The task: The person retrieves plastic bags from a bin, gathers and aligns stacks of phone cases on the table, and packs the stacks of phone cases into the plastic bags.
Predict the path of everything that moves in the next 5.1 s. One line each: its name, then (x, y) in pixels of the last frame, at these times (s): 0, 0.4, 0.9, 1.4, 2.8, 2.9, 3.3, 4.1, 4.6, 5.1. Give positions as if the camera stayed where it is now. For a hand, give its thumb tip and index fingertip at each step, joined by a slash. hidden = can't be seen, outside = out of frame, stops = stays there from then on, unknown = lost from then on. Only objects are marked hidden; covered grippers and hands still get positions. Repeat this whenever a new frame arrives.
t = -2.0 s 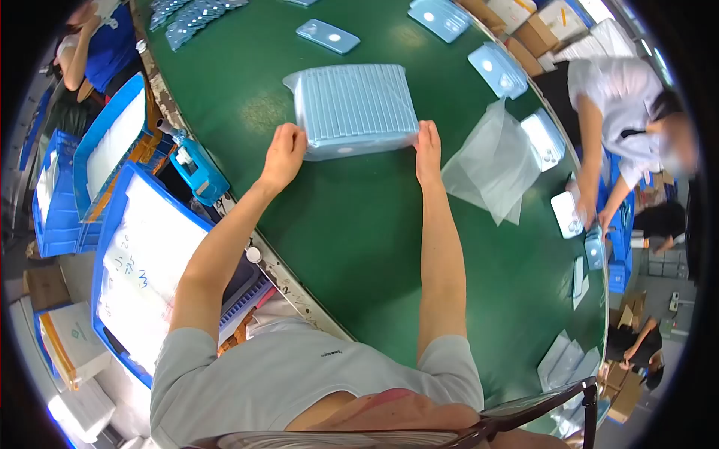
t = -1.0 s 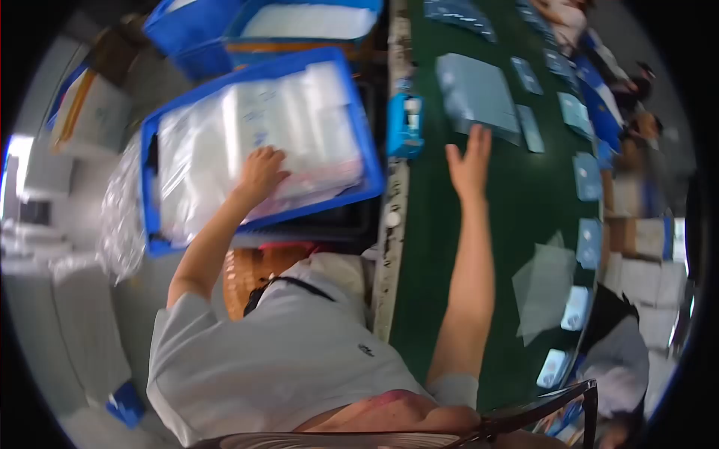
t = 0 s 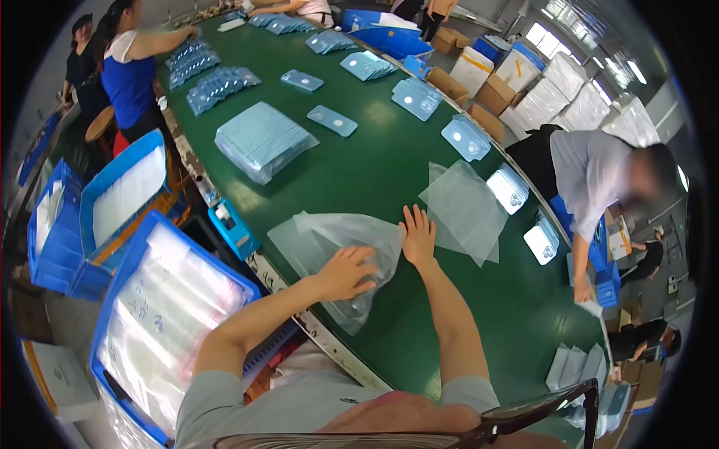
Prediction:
clear plastic bag: (335, 260) (340, 246) (373, 244) stops
single blue phone case: (301, 81) (301, 81) (299, 78) (296, 83) (346, 106) (346, 106) (344, 103) hidden hidden hidden
single blue phone case: (333, 120) (333, 120) (333, 120) (338, 116) (345, 112) (345, 112) (345, 107) hidden hidden hidden
stack of blue phone cases: hidden hidden (397, 60) (397, 60) (397, 60) (397, 60) (397, 60) (375, 79) (379, 79) (388, 86)
left hand: (369, 290)/(372, 279) (368, 148)/(376, 151) (325, 73)/(299, 69) (306, 76)/(279, 66) (370, 168)/(369, 153) (350, 133)/(339, 121) (350, 117)/(327, 107) (346, 106)/(347, 116) (354, 107)/(354, 104) (363, 101)/(366, 114)
right hand: (401, 226)/(408, 207) (403, 226)/(408, 207) (430, 190)/(423, 180) (369, 112)/(365, 109) (440, 178)/(438, 174) (415, 153)/(414, 151) (349, 122)/(360, 118) (362, 80)/(357, 86) (371, 79)/(371, 87) (376, 86)/(375, 99)

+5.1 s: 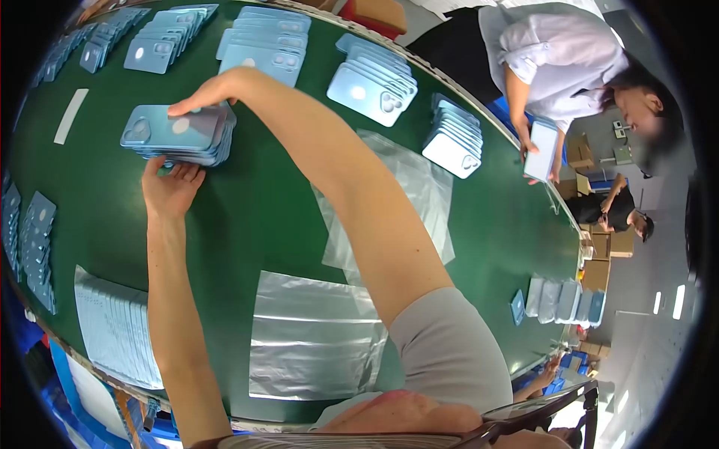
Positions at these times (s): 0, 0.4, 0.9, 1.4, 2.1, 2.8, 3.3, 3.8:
stack of blue phone cases: (180, 135) (187, 143) (239, 228) (226, 233) (235, 254) (253, 303) (414, 383) (413, 377)
left hand: (167, 153)/(188, 154) (162, 155)/(183, 152) (214, 227)/(198, 222) (242, 271)/(194, 243) (240, 274)/(200, 271) (285, 330)/(265, 302) outside outside
right hand: (167, 121)/(189, 111) (178, 124)/(200, 124) (267, 189)/(262, 202) (246, 276)/(251, 222) (254, 279)/(272, 233) (280, 332)/(273, 285) (424, 399)/(435, 385) (416, 388)/(430, 375)

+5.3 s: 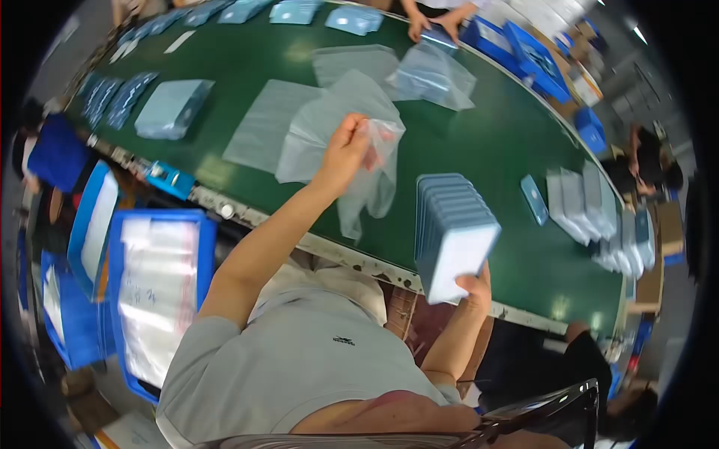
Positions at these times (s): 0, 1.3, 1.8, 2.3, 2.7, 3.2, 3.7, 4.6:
stack of blue phone cases: (454, 233) (398, 121) (390, 141) (394, 151) (420, 149) (418, 156) stops
clear plastic bag: (348, 146) (377, 148) (352, 191) (371, 184) (395, 182) (388, 179) stops
left hand: (366, 123)/(373, 130) (359, 197)/(360, 195) (308, 241)/(307, 245) (377, 187)/(368, 154) (388, 193)/(391, 171) (85, 346)/(88, 346) (309, 148)/(301, 125) (319, 16)/(314, 15)
right hand: (457, 279)/(459, 230) (392, 139)/(421, 124) (378, 173)/(412, 141) (406, 211)/(421, 197) (410, 168)/(426, 137) (409, 170)/(425, 140) (409, 171)/(425, 140) (338, 36)/(341, 28)

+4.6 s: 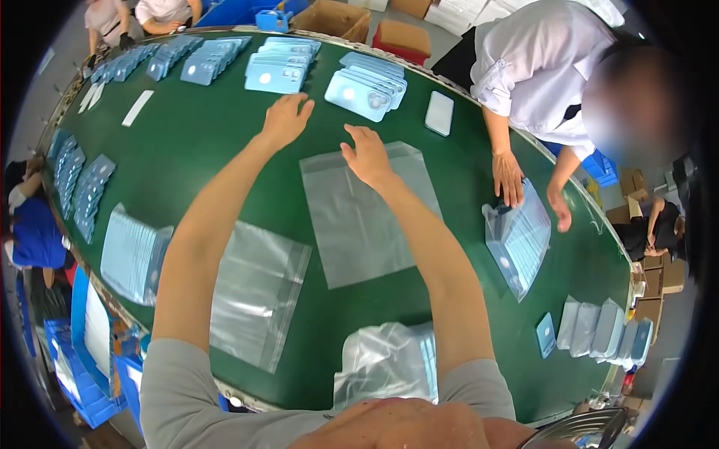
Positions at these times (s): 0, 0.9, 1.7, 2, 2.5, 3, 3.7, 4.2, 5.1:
stack of blue phone cases: (365, 88) (361, 102) (250, 382) (277, 394) (297, 390) (296, 383) (296, 385) (284, 391) (307, 395)
left hand: (311, 104)/(304, 95) (365, 84)/(351, 84) (242, 406)/(217, 367) (278, 416)/(248, 385) (292, 407)/(267, 379) (292, 398)/(266, 369) (290, 401)/(266, 373) (286, 411)/(267, 387) (296, 412)/(294, 411)
right hand: (342, 146)/(347, 127) (370, 105)/(363, 122) (264, 404)/(276, 372) (283, 415)/(299, 389) (297, 410)/(322, 387) (297, 406)/(322, 387) (295, 405)/(321, 389) (298, 417)/(322, 399) (292, 422)/(325, 390)

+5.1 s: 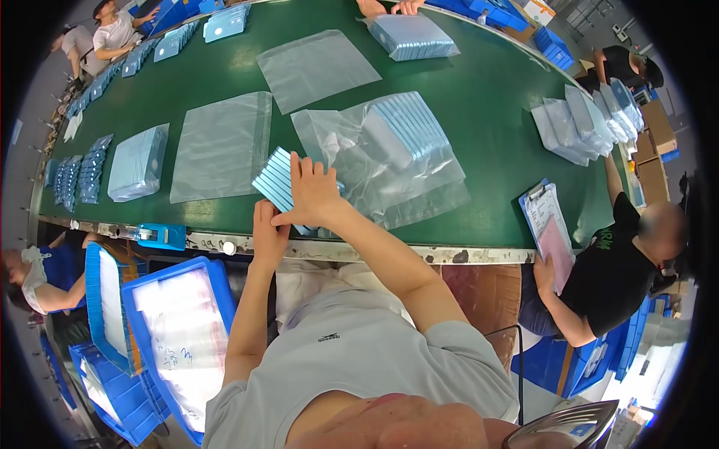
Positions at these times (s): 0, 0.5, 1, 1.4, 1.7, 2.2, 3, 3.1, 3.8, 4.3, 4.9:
stack of blue phone cases: (404, 129) (404, 129) (404, 129) (404, 129) (421, 125) (408, 112) (392, 98) (393, 97) (394, 106) stops
clear plastic bag: (388, 159) (364, 161) (380, 159) (388, 157) (400, 160) (393, 146) (384, 135) (380, 135) (376, 131) (375, 136) (363, 125)
stack of blue phone cases: (290, 187) (435, 197) (371, 149) (364, 141) (375, 149) (362, 132) (357, 114) (356, 111) (346, 114) stops
left hand: (285, 218)/(279, 208) (370, 206)/(368, 190) (381, 179)/(379, 174) (352, 152)/(336, 139) (367, 168)/(346, 148) (333, 156)/(324, 134) (393, 148)/(404, 126) (380, 152)/(395, 131) (355, 165)/(376, 153) (310, 197)/(335, 189) (336, 197)/(335, 173)
right hand: (279, 221)/(298, 154) (458, 212)/(451, 158) (376, 185)/(395, 141) (359, 157)/(387, 126) (405, 158)/(433, 146) (405, 142)/(424, 126) (412, 128)/(422, 118) (419, 142)/(422, 127) (465, 238)/(470, 236) (469, 186)/(462, 168) (436, 124)/(434, 129)

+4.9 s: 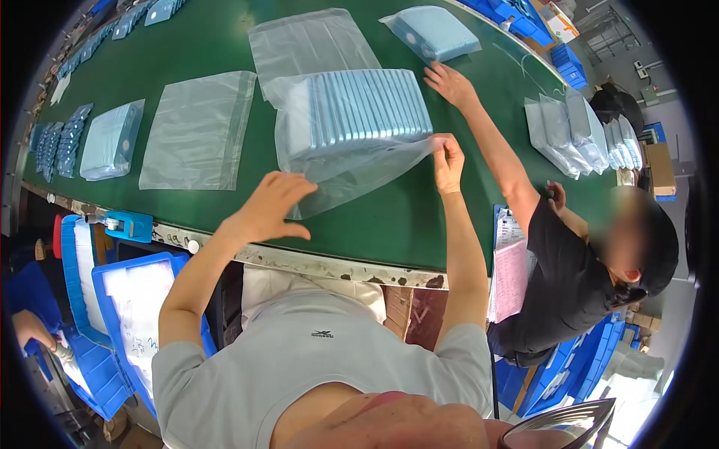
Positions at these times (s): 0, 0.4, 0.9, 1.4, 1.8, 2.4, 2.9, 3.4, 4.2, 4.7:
stack of blue phone cases: (393, 104) (393, 104) (391, 118) (387, 151) (398, 168) (406, 130) (407, 143) (404, 159) stops
clear plastic bag: (351, 129) (346, 114) (344, 120) (328, 161) (334, 174) (325, 153) (315, 170) (339, 170) (353, 171) (360, 171)
stack of blue phone cases: (335, 110) (335, 110) (332, 117) (321, 156) (332, 157) (321, 130) (323, 143) (335, 151) (343, 171) (349, 168)
left hand: (307, 213)/(309, 185) (290, 164)/(286, 162) (293, 123)/(283, 132) (284, 163)/(280, 147) (317, 162)/(296, 141) (327, 162)/(317, 141) (313, 182)/(308, 160) (315, 146)/(313, 137) (323, 157)/(326, 134) (325, 134)/(325, 130)
right hand: (435, 139)/(432, 144) (440, 127)/(435, 134) (416, 122)/(413, 133) (335, 160)/(321, 144) (295, 117)/(290, 119) (119, 233)/(129, 227) (129, 241)/(138, 233) (157, 195)/(160, 192) (321, 147)/(338, 149) (327, 144)/(344, 147)

